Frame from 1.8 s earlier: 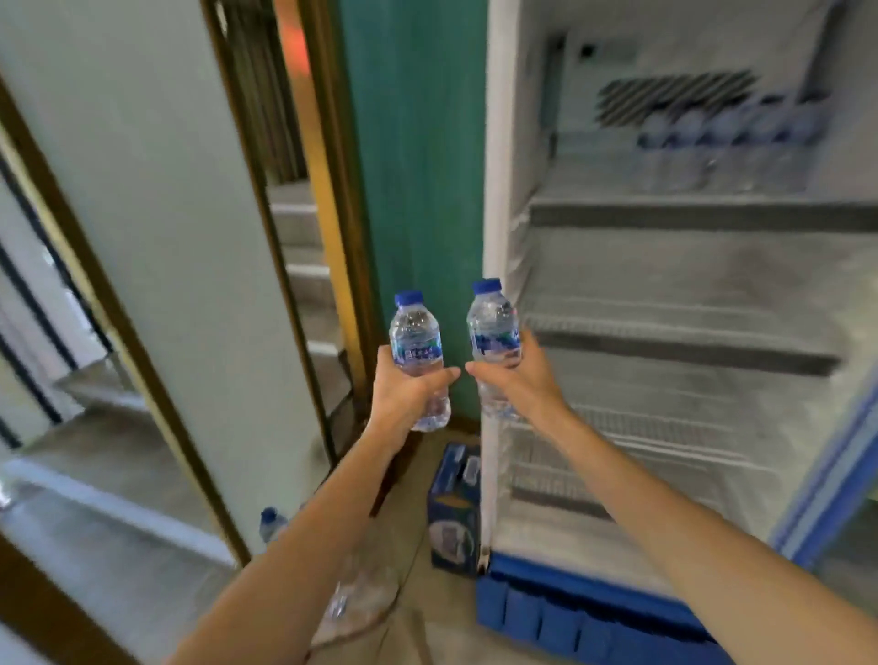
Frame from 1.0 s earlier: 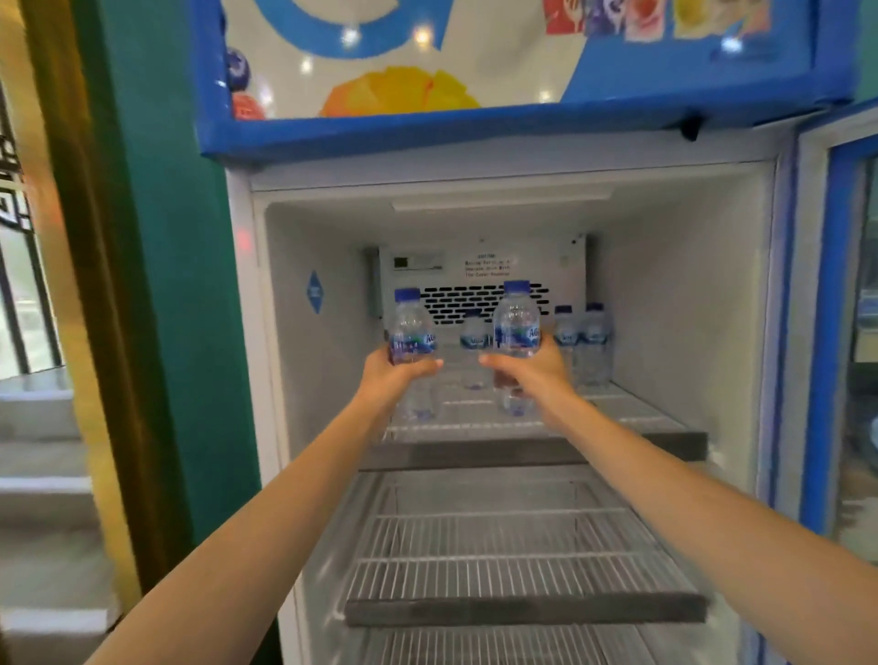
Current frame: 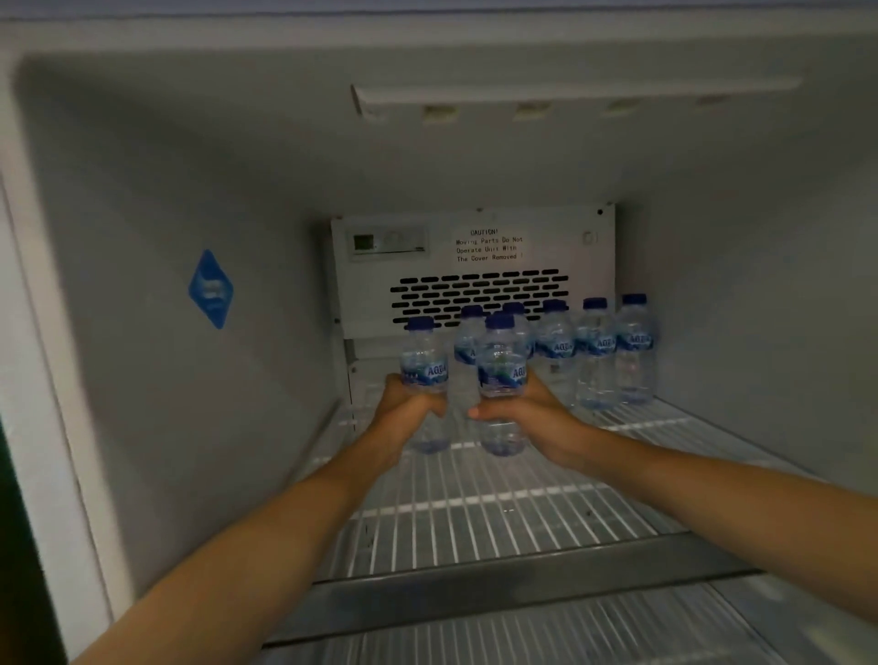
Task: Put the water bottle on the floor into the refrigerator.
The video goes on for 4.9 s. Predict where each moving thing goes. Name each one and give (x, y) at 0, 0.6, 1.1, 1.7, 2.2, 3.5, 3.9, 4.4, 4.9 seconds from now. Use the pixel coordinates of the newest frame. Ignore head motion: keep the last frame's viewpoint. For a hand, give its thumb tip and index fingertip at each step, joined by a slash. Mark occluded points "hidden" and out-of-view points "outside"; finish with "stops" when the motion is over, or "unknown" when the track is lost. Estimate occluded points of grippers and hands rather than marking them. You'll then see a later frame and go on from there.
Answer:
small water bottle with blue cap: (425, 384) (425, 364) (433, 365) stops
small water bottle with blue cap: (502, 384) (502, 385) (501, 385) (501, 384) (494, 382) (388, 373) stops
left hand: (453, 411)/(434, 383) (452, 386)/(424, 363) (456, 386)/(428, 366) (457, 416)/(437, 386) (443, 440)/(418, 393) (411, 404)/(396, 381) (422, 408)/(362, 383) (420, 409)/(383, 386) (417, 424)/(372, 390)
right hand: (465, 420)/(472, 372) (475, 428)/(472, 403) (471, 422)/(471, 399) (471, 424)/(464, 395) (460, 404)/(461, 386) (443, 475)/(435, 439) stops

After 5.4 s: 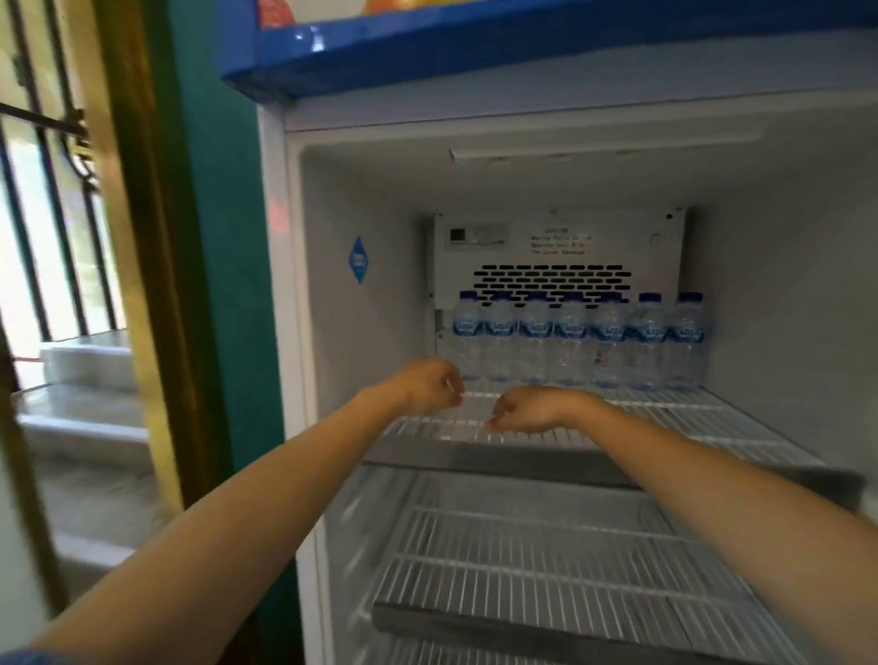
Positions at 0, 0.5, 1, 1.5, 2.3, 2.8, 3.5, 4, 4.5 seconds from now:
small water bottle with blue cap: hidden hidden hidden hidden outside hidden outside (412, 334) (429, 348)
small water bottle with blue cap: hidden hidden outside outside outside outside outside (636, 377) (555, 349)
left hand: (459, 396)/(460, 391) outside unknown
right hand: (484, 423)/(496, 419) (326, 636)/(336, 600) outside unknown

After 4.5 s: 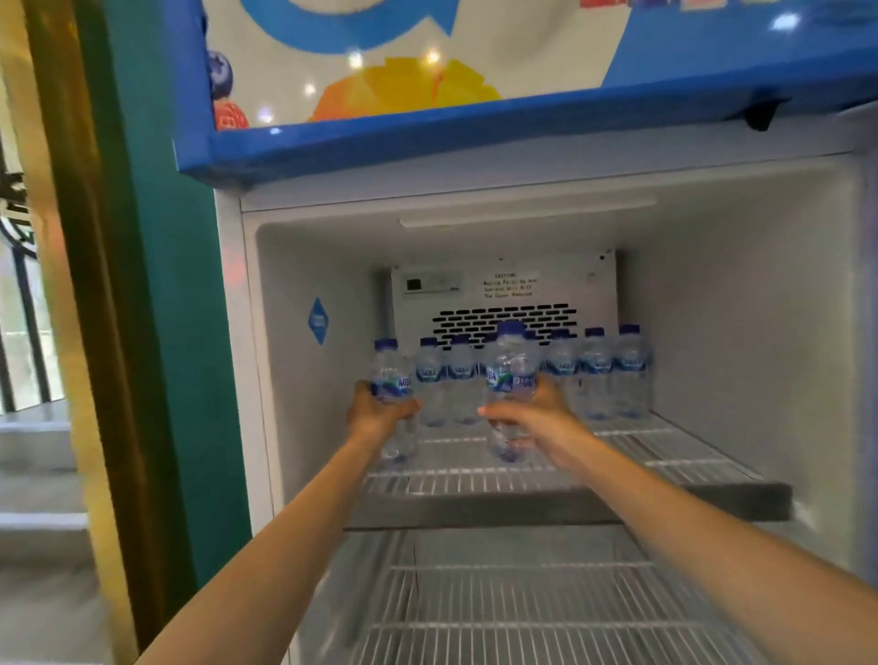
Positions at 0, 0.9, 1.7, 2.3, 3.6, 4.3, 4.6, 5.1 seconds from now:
small water bottle with blue cap: (394, 399) (397, 385) (401, 384) stops
small water bottle with blue cap: (512, 391) (462, 396) (460, 398) (440, 394) (387, 391) stops
left hand: (422, 404)/(389, 390) (425, 408)/(393, 395) (425, 409)/(401, 398) (436, 482)/(413, 456) (434, 479)/(437, 458) (395, 465)/(405, 463) (331, 578)/(354, 559) unknown
right hand: (476, 413)/(513, 367) (443, 423)/(443, 398) (444, 427)/(439, 404) (424, 418)/(418, 398) (378, 417)/(401, 403) (403, 465)/(404, 458) (463, 477)/(474, 481) outside

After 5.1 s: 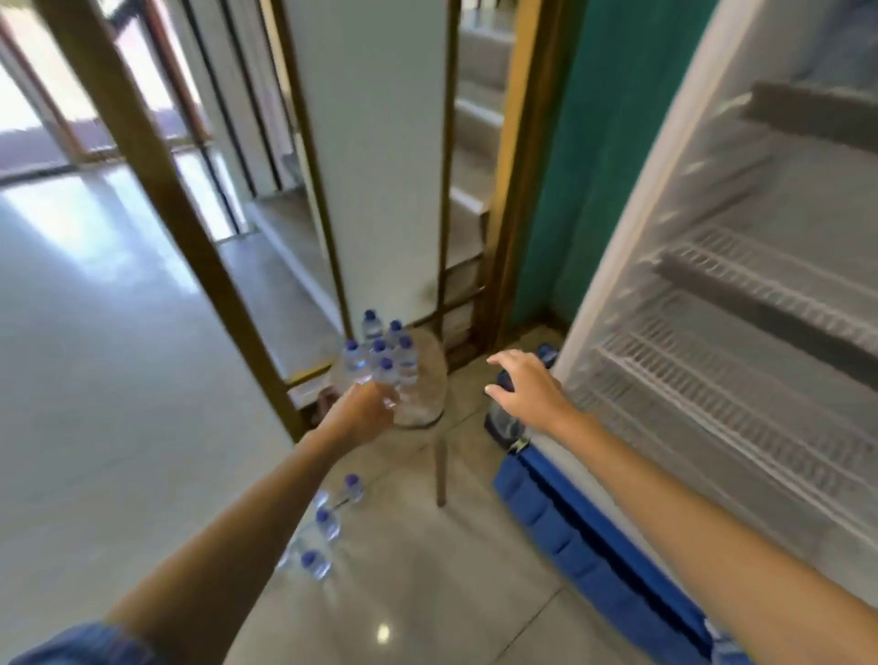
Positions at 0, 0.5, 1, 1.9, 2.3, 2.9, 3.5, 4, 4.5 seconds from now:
small water bottle with blue cap: (316, 564) (316, 564) (316, 564) (300, 502) (335, 330) outside outside outside outside
small water bottle with blue cap: (327, 522) (327, 522) (327, 522) (345, 491) (398, 336) outside outside outside outside
left hand: (388, 408)/(397, 406) (197, 592)/(216, 575) (314, 582)/(290, 559) (314, 517)/(307, 501) (354, 356)/(351, 325) (808, 54)/outside outside outside outside
right hand: (486, 385)/(488, 360) (310, 559)/(328, 535) (317, 552)/(337, 523) (329, 508)/(342, 490) (370, 351)/(396, 325) (864, 43)/outside outside outside outside

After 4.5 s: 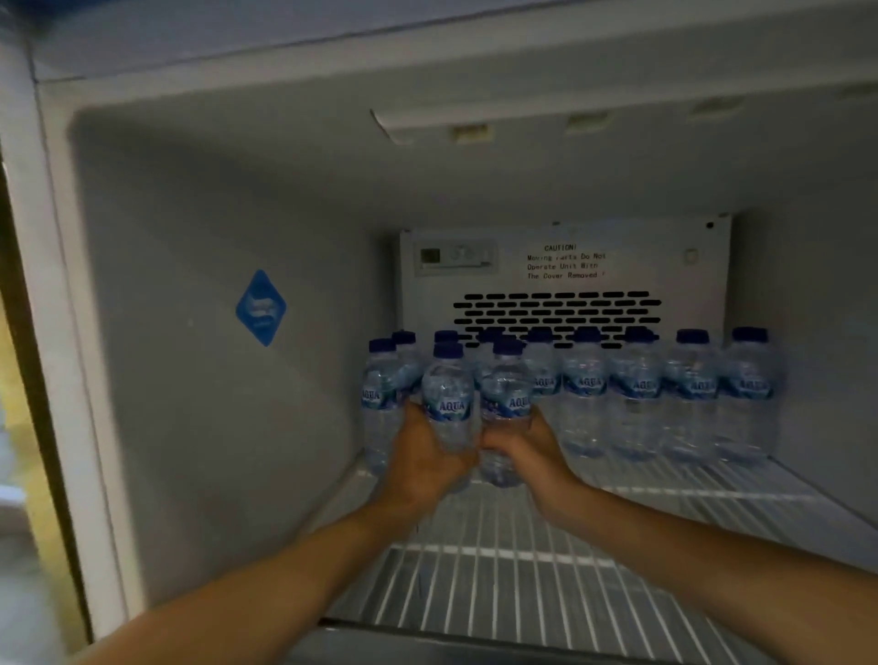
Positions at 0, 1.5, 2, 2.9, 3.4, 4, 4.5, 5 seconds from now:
small water bottle with blue cap: (506, 411) (489, 408) (488, 406) (495, 412) stops
left hand: (478, 451)/(446, 411) (460, 446)/(425, 413) (461, 447)/(428, 446) outside/(270, 650) unknown
right hand: (472, 442)/(483, 415) (466, 438)/(492, 416) (466, 439)/(498, 409) (351, 606)/(383, 615) unknown

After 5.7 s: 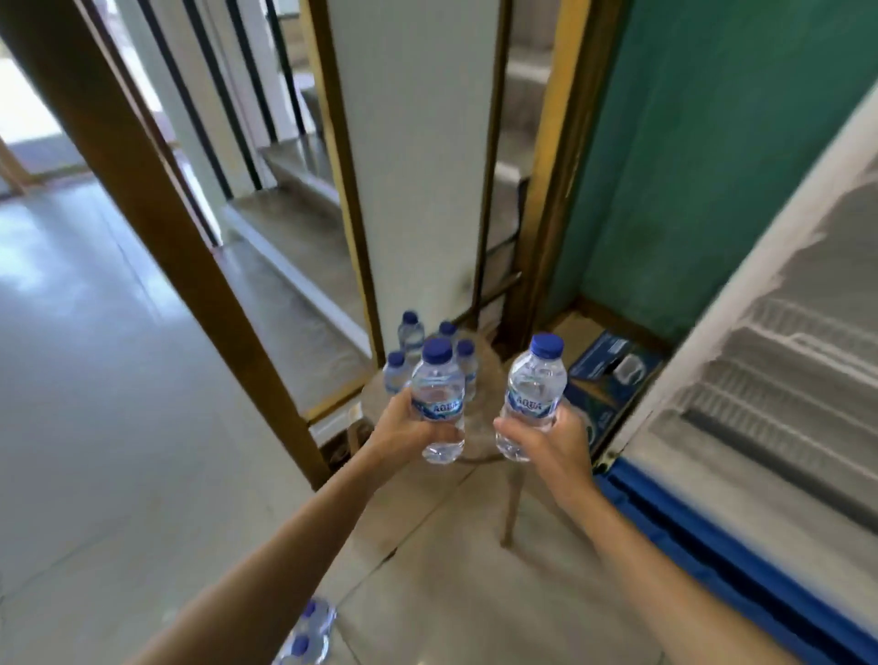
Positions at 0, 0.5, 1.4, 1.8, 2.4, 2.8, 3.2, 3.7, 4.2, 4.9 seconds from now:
small water bottle with blue cap: (439, 400) outside outside outside outside outside outside stops
small water bottle with blue cap: (531, 396) outside outside outside outside outside outside outside outside outside
left hand: (460, 441)/(457, 405) outside outside outside outside outside outside outside outside outside
right hand: (497, 425)/(510, 401) outside outside outside outside outside outside outside outside outside

